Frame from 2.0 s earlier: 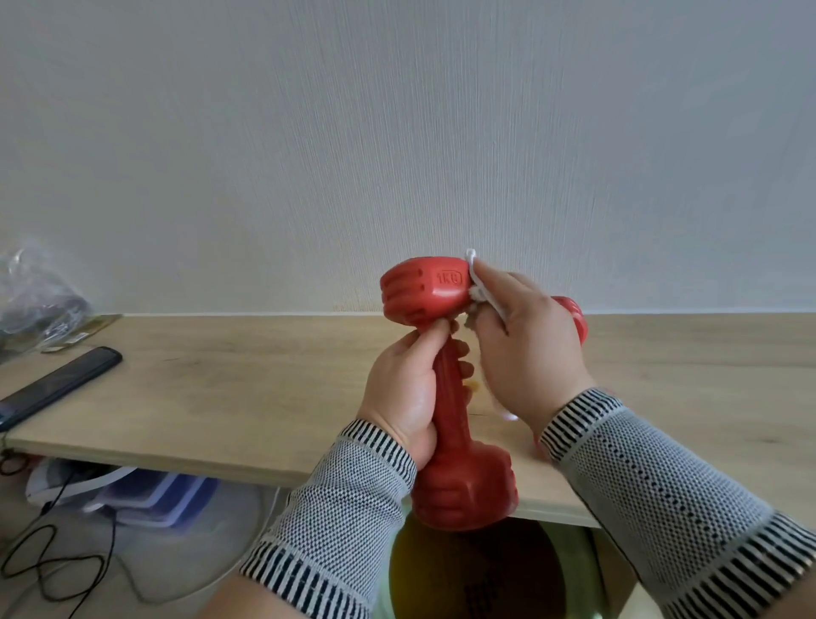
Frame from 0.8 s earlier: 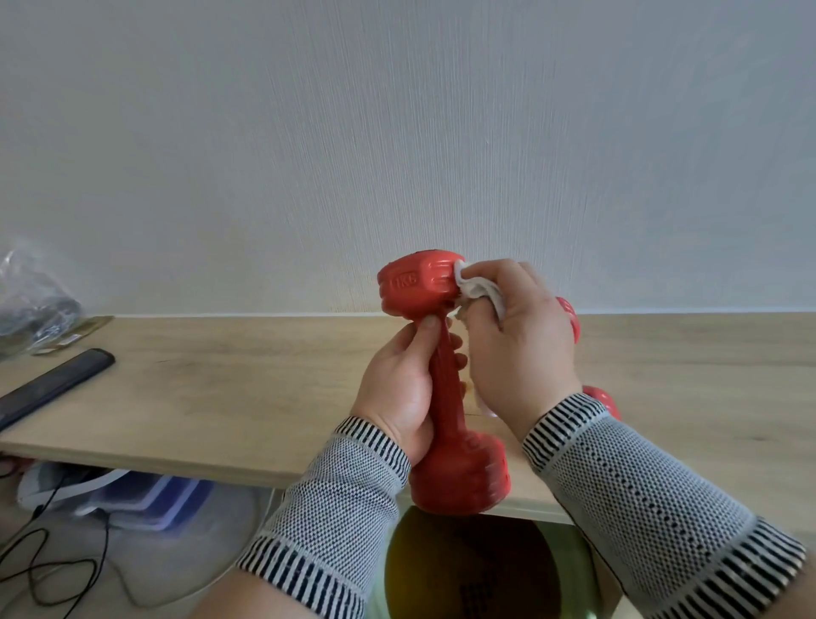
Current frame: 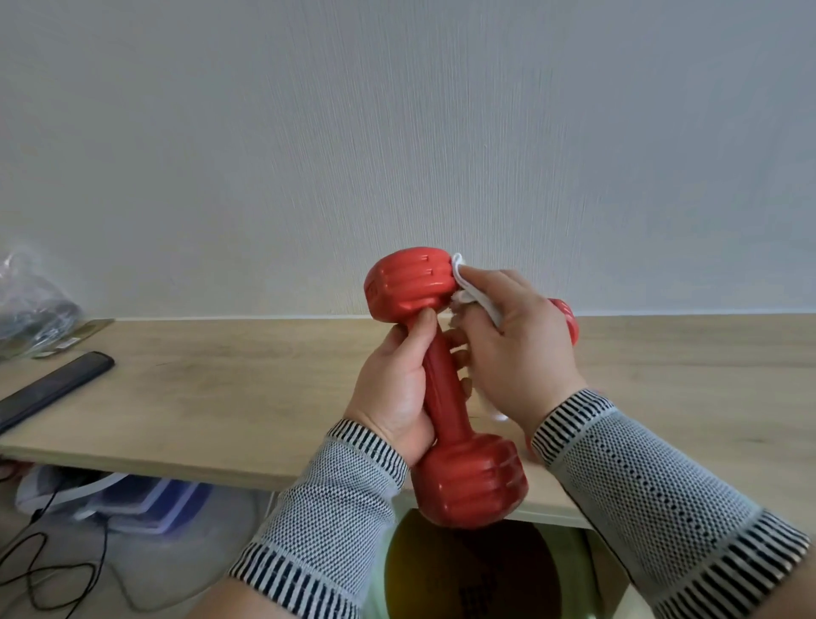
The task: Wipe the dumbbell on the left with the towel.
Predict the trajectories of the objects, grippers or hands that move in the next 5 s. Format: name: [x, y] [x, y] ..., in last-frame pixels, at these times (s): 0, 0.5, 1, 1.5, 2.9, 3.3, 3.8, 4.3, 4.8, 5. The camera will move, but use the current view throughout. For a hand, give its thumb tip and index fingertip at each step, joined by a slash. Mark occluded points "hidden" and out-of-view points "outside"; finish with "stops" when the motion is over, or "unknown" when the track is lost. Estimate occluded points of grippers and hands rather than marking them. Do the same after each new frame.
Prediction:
red dumbbell: [444, 383] [436, 383] [376, 345] [353, 343] [357, 359] [358, 342] [374, 361] [391, 380] [418, 363] [443, 371]
small white and pale green towel: [472, 291] [491, 316] [512, 264] [400, 316] [385, 311] [442, 331] [387, 299] [387, 289] [477, 266] [483, 257]
left hand: [437, 309]/[457, 307] [456, 322]/[462, 324] [403, 353]/[398, 316] [385, 352]/[381, 314] [381, 357]/[375, 336] [395, 346]/[393, 328] unknown
right hand: [466, 301]/[451, 266] [476, 297]/[451, 267] [515, 237]/[511, 222] [451, 351]/[412, 316] [437, 345]/[388, 310] [471, 336]/[446, 343] [434, 322]/[387, 293] [432, 330]/[393, 287] [486, 222]/[441, 243] [445, 201]/[433, 251]

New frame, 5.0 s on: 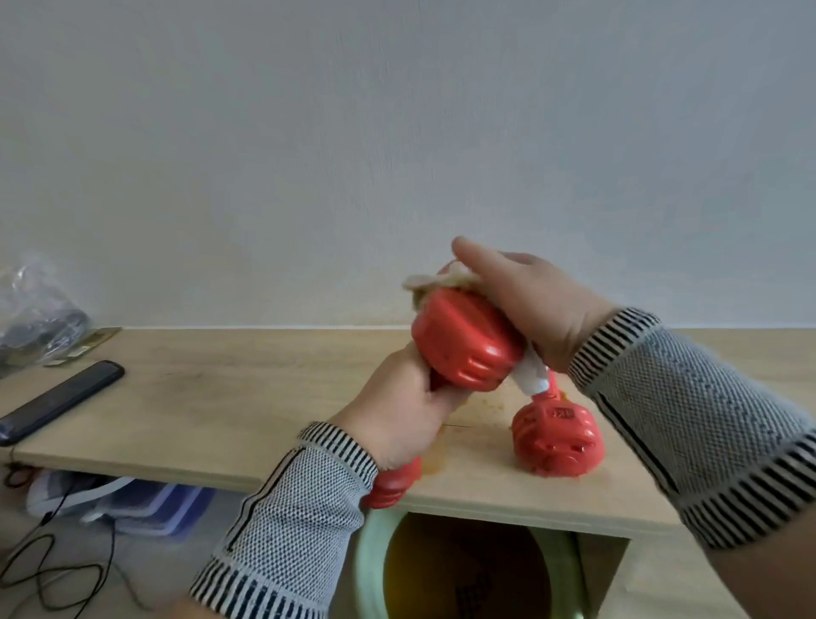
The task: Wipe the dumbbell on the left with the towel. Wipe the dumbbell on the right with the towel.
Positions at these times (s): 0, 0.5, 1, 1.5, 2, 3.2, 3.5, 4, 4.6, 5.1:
red dumbbell: [436, 389] [423, 407] [397, 328] [423, 328] [384, 247] [556, 289] [665, 368] [698, 395] [712, 390] [732, 373]
small white and pale green towel: [472, 291] [422, 256] [436, 380] [530, 362] [528, 392] [742, 284] [812, 330] outside outside [703, 314]
left hand: [480, 375]/[472, 359] [457, 346]/[465, 338] [410, 268]/[399, 273] [433, 228]/[406, 243] [381, 157]/[364, 187] [539, 256]/[544, 249] [681, 338]/[656, 336] [722, 372]/[688, 374] [724, 353]/[694, 366] [709, 279]/[703, 296]
right hand: [438, 245]/[428, 282] [450, 290]/[418, 255] [454, 398]/[450, 397] [522, 296]/[498, 361] [566, 288]/[461, 331] outside/[728, 257] outside/[800, 320] outside outside [727, 322]/[700, 287]

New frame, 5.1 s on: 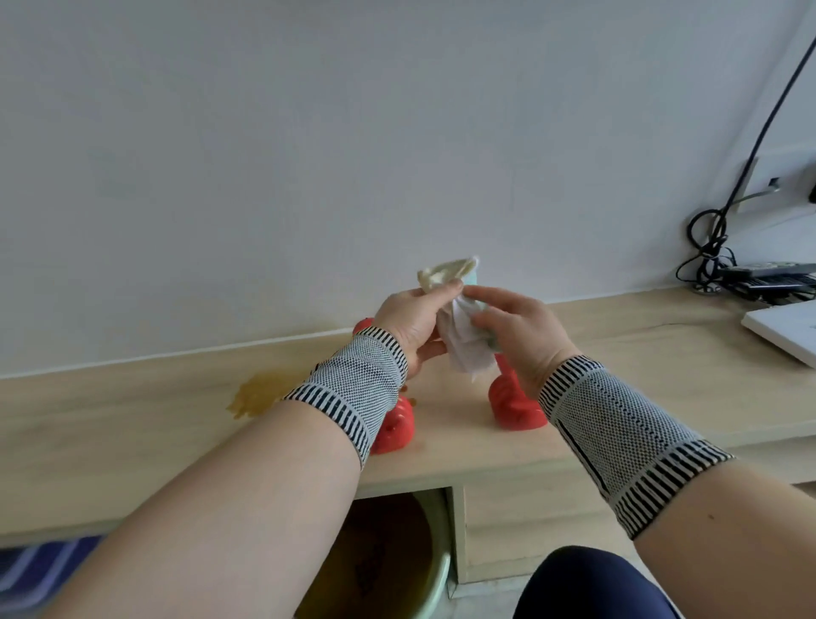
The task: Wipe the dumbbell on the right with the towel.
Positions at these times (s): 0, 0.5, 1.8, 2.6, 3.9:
small white and pale green towel: [458, 313] [387, 334] [397, 349] [383, 362] [401, 380]
left hand: [463, 285]/[465, 297] [376, 313]/[388, 318] [389, 302]/[392, 316] [342, 367]/[359, 360] [353, 372]/[371, 364]
right hand: [471, 317]/[455, 293] [376, 332]/[388, 320] [366, 329]/[380, 326] [381, 354]/[371, 351] [379, 373]/[370, 369]

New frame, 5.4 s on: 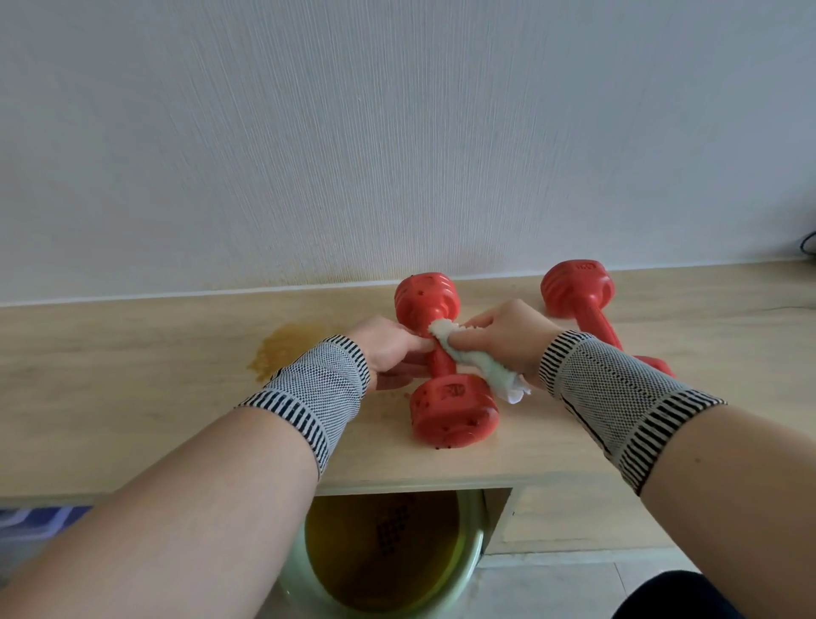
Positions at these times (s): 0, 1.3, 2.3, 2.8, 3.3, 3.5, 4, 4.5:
red dumbbell: [441, 357] [411, 359] [408, 357] [394, 363] [422, 360] [422, 356] [425, 357] [418, 367]
small white and pale green towel: [478, 360] [446, 369] [458, 369] [431, 360] [460, 355] [478, 374] [474, 361] [448, 359]
left hand: [439, 346]/[442, 346] [390, 372]/[411, 360] [412, 362]/[420, 355] [400, 364]/[401, 361] [429, 364]/[432, 359] [430, 361]/[432, 358] [443, 364]/[438, 358] [406, 369]/[413, 359]
right hand: [445, 342]/[449, 347] [413, 365]/[401, 357] [423, 361]/[423, 359] [395, 341]/[407, 345] [427, 335]/[434, 341] [440, 370]/[451, 372] [435, 350]/[443, 355] [414, 345]/[417, 338]

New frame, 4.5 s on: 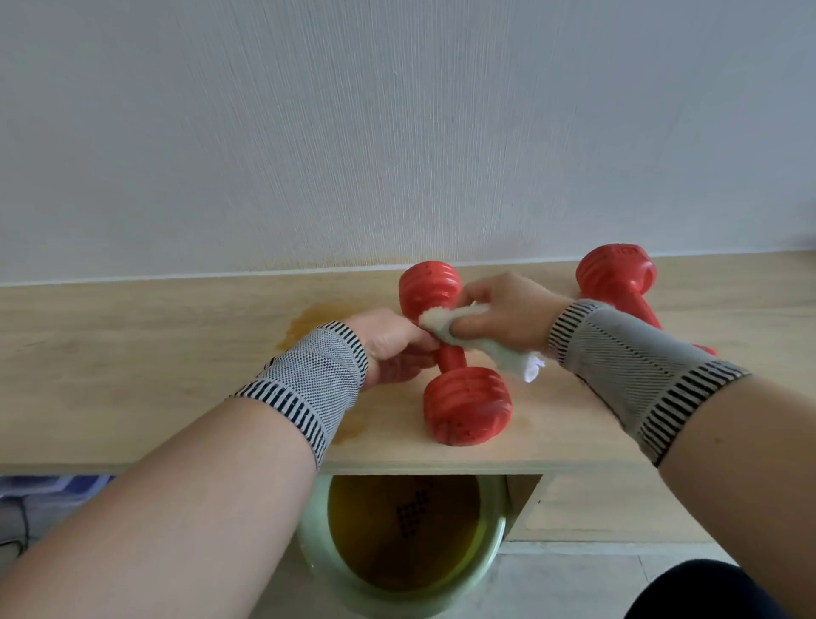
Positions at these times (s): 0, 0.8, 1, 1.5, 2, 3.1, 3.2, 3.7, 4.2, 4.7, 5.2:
red dumbbell: [449, 350] [436, 340] [435, 332] [427, 340] [435, 343] [438, 343] [439, 344] [437, 342] [432, 334] [316, 300] [284, 296]
small white and pale green towel: [482, 342] [488, 357] [472, 325] [463, 329] [462, 325] [495, 345] [490, 358] [492, 391] [529, 374] [418, 331] [369, 351]
left hand: [437, 352]/[445, 342] [441, 340]/[445, 334] [433, 336]/[442, 330] [419, 341]/[422, 345] [446, 350]/[439, 345] [446, 347]/[434, 350] [436, 350]/[429, 352] [445, 356]/[430, 354] [447, 328]/[439, 333] [338, 275]/[343, 296] [313, 275]/[309, 286]
right hand: [447, 327]/[450, 320] [446, 346]/[457, 348] [442, 296]/[457, 301] [434, 300]/[447, 306] [438, 301]/[446, 302] [461, 323]/[457, 316] [454, 344]/[438, 336] [461, 378]/[435, 373] [495, 359]/[478, 353] [411, 325]/[395, 304] [379, 363]/[363, 340]

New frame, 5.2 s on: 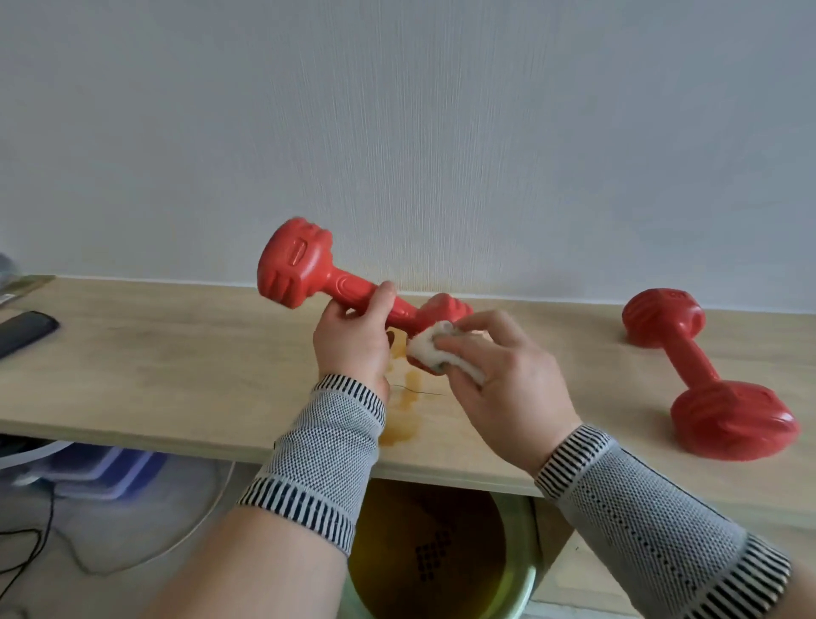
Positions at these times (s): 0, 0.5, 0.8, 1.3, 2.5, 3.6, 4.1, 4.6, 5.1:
red dumbbell: [363, 296] [421, 303] [426, 304] [427, 305] [424, 300] [412, 307] [402, 318] [393, 315] [352, 316]
small white and pale green towel: [441, 350] [491, 352] [501, 373] [503, 378] [488, 373] [486, 380] [481, 382] [514, 404] [459, 357]
left hand: [392, 280]/[385, 290] [442, 311]/[442, 305] [445, 312]/[448, 293] [445, 316]/[442, 287] [436, 305]/[445, 288] [413, 279]/[426, 281] [423, 288]/[424, 290] [410, 280]/[403, 282] [359, 283]/[358, 294]
right hand: [449, 361]/[436, 340] [469, 324]/[458, 320] [461, 344]/[465, 361] [458, 343]/[458, 358] [446, 347]/[455, 359] [458, 356]/[438, 364] [447, 359]/[431, 370] [477, 372]/[458, 380] [454, 350]/[426, 351]

